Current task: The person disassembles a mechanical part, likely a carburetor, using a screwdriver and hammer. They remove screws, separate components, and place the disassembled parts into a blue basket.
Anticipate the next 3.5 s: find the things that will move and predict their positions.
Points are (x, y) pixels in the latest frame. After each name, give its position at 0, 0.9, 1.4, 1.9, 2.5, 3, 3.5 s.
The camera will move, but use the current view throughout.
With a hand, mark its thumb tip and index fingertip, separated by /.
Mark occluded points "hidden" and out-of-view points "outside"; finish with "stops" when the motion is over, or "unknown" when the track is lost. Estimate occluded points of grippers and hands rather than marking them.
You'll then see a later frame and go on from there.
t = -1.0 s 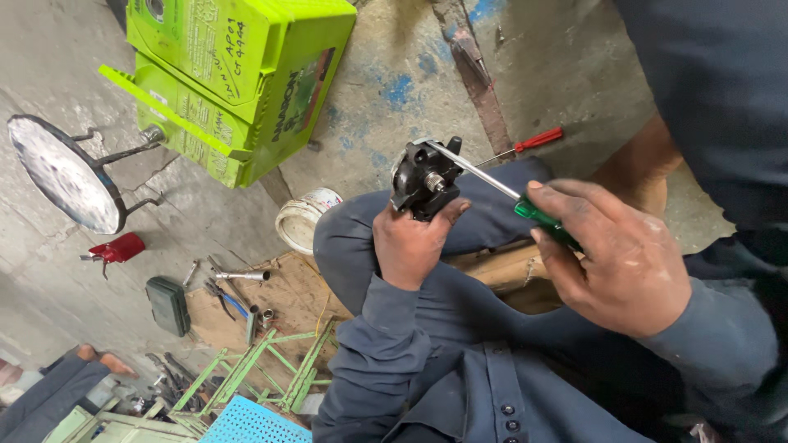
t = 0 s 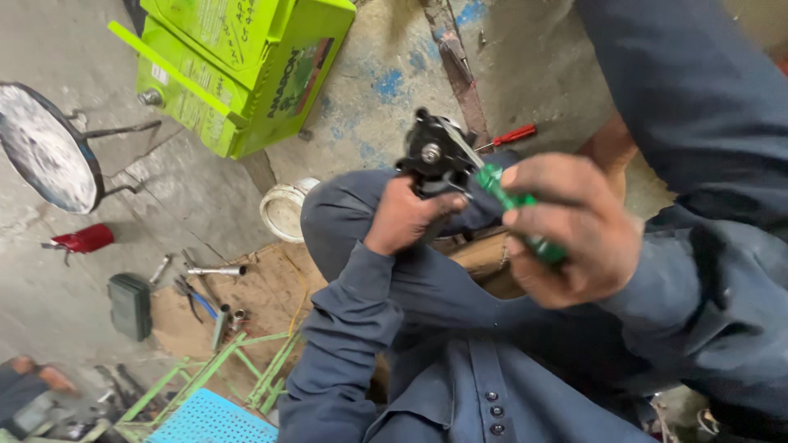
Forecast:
black round mechanical part: (436, 155) (445, 155) (456, 157) (451, 157) (438, 151) (270, 223) (391, 302)
green-handled screwdriver: (492, 185) (500, 190) (530, 206) (580, 291) (534, 91) (479, 82) hidden
left hand: (461, 199)/(455, 177) (472, 184)/(464, 173) (480, 184)/(459, 178) (478, 181)/(457, 184) (466, 180)/(458, 170) (291, 234)/(303, 207) (388, 295)/(398, 289)
right hand: (515, 234)/(519, 216) (534, 206)/(572, 227) (549, 211)/(565, 190) (532, 204)/(538, 237) (548, 103)/(533, 59) (472, 57)/(459, 23) (347, 133)/(330, 117)

